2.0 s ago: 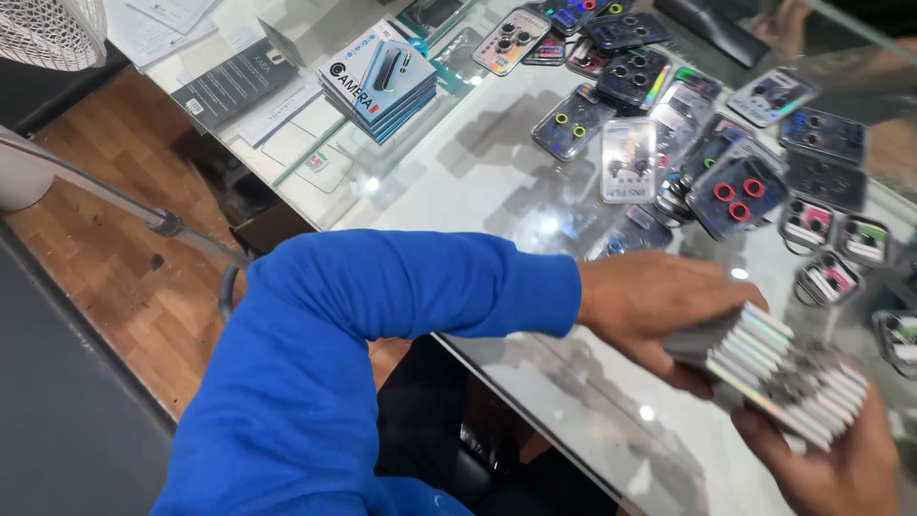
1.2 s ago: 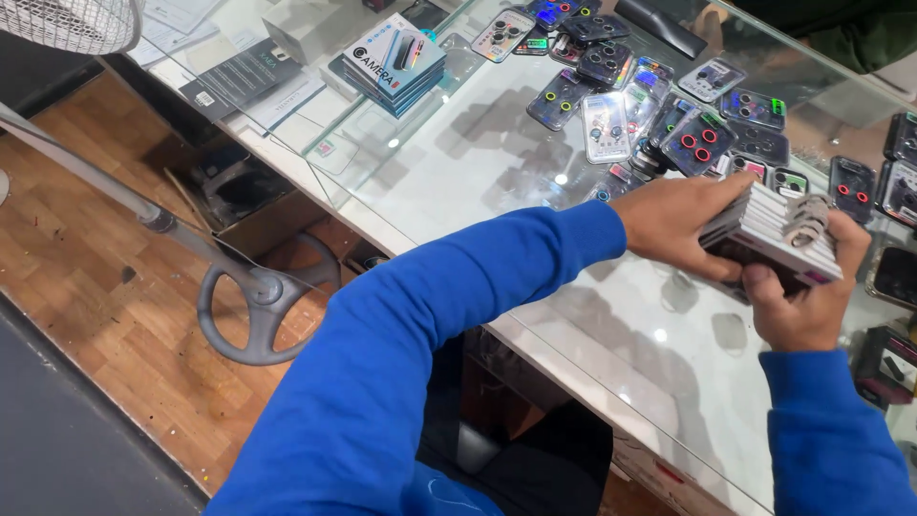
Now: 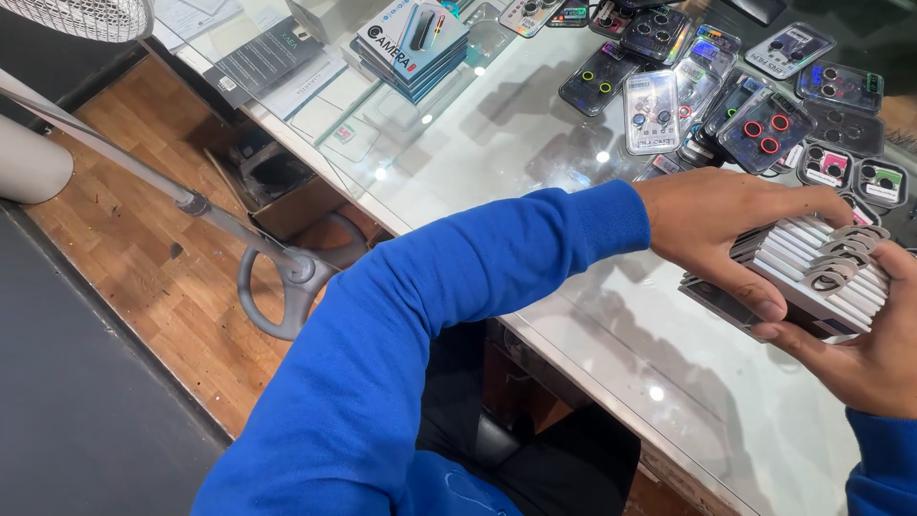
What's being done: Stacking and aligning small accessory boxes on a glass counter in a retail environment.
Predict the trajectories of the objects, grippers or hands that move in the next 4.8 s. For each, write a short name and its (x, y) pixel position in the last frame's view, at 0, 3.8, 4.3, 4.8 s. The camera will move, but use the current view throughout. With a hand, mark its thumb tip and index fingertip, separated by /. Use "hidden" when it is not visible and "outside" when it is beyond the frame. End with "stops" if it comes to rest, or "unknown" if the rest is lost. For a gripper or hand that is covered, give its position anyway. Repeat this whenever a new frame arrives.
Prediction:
right hand: (769, 331)/(869, 243) (816, 281)/(777, 254) (770, 323)/(786, 254) (773, 318)/(815, 247)

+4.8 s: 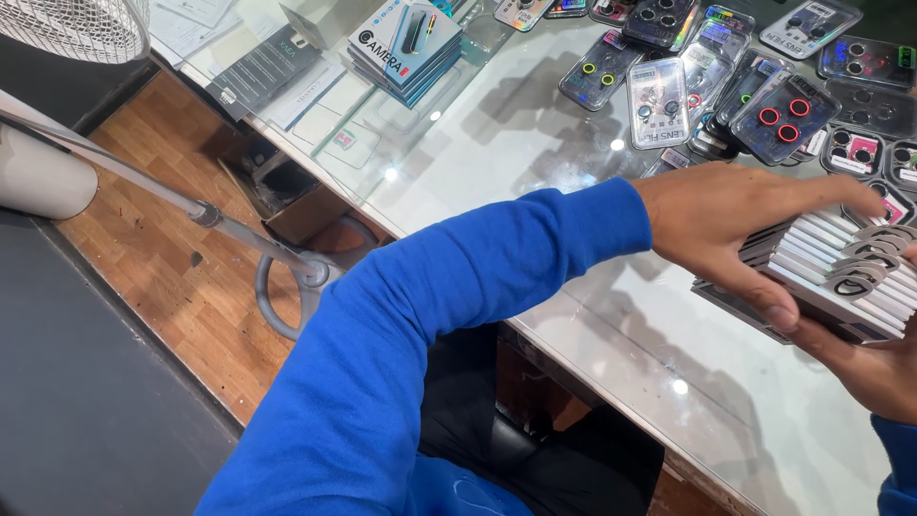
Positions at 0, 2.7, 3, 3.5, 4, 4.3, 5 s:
left hand: (789, 326)/(878, 205) (767, 345)/(849, 199) (754, 340)/(853, 199) (763, 342)/(847, 201) (766, 349)/(856, 213) (769, 349)/(855, 214) (756, 348)/(857, 208)
right hand: (788, 314)/(833, 238) (790, 340)/(792, 291) (773, 333)/(789, 273) (774, 333)/(792, 264) (776, 339)/(794, 269) (776, 334)/(795, 269) (775, 338)/(876, 239)

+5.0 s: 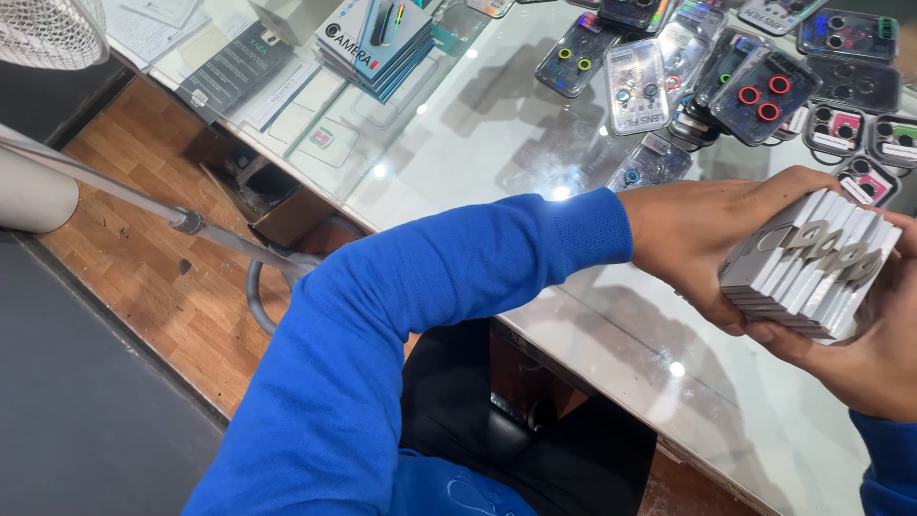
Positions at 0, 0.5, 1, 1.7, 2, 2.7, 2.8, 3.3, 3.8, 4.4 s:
stack of white accessory boxes: (811, 264) (810, 268) (828, 271) (806, 256) (815, 254) (814, 256) (817, 257) outside (820, 259) outside
left hand: (743, 333)/(837, 185) (738, 339)/(837, 195) (748, 341)/(854, 205) (752, 335)/(844, 200) (752, 314)/(845, 179) (758, 328)/(840, 192) (756, 328)/(840, 193) (762, 301)/(850, 142) (752, 334)/(834, 195) (747, 304)/(821, 144)
right hand: (763, 321)/(858, 215) (759, 338)/(872, 222) (762, 329)/(885, 217) (759, 325)/(880, 211) (799, 328)/outside (744, 333)/(881, 207) (753, 323)/(888, 207) (851, 316)/outside (752, 329)/(899, 206) outside

